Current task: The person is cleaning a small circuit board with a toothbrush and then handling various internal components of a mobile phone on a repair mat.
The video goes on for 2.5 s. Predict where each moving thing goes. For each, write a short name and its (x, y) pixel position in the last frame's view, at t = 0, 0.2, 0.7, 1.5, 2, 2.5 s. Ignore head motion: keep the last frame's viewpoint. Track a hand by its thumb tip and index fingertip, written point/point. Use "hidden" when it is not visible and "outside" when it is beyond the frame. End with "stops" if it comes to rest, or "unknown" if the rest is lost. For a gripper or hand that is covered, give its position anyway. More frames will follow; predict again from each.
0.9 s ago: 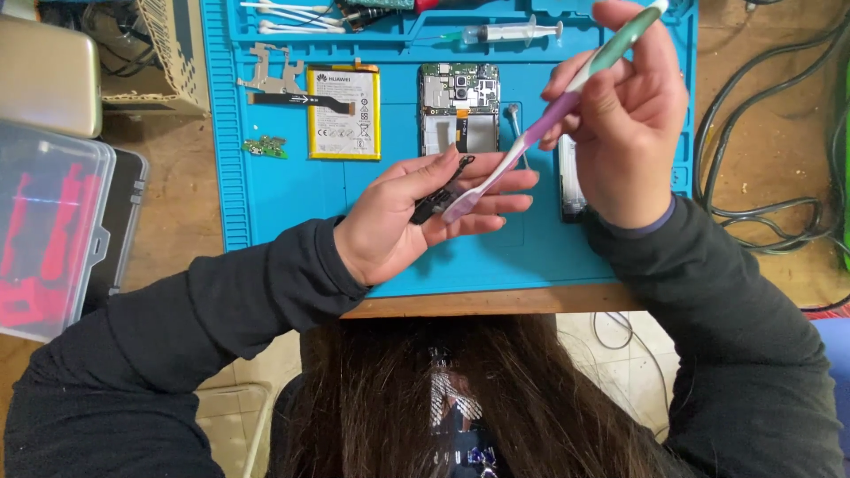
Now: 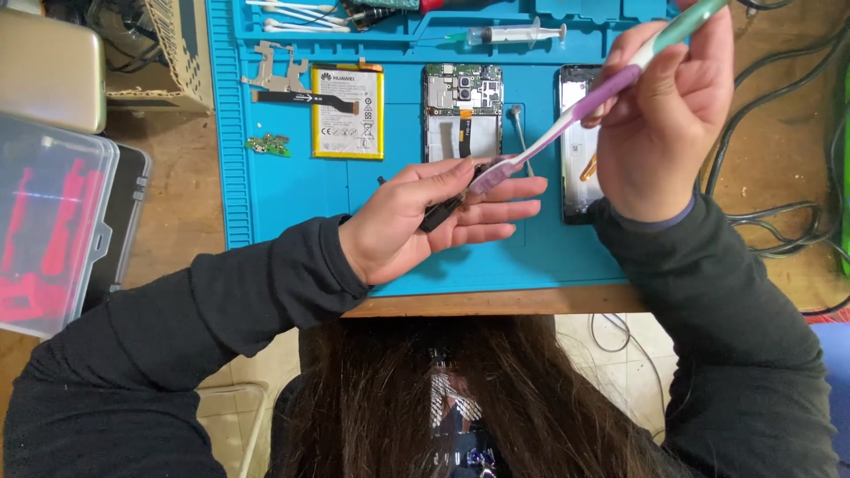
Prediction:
purple, green and white toothbrush: (600, 93) (564, 123) (575, 102) (554, 115) (550, 127) (641, 55)
left hand: (469, 162)/(520, 165) (472, 163)/(524, 167) (465, 153)/(524, 159) (460, 146)/(523, 156) (471, 161)/(527, 171) (476, 175)/(525, 170)
right hand: (674, 46)/outside (613, 85)/(611, 42) (637, 60)/(631, 18) (610, 72)/(610, 30) (591, 89)/(592, 45) (711, 17)/outside

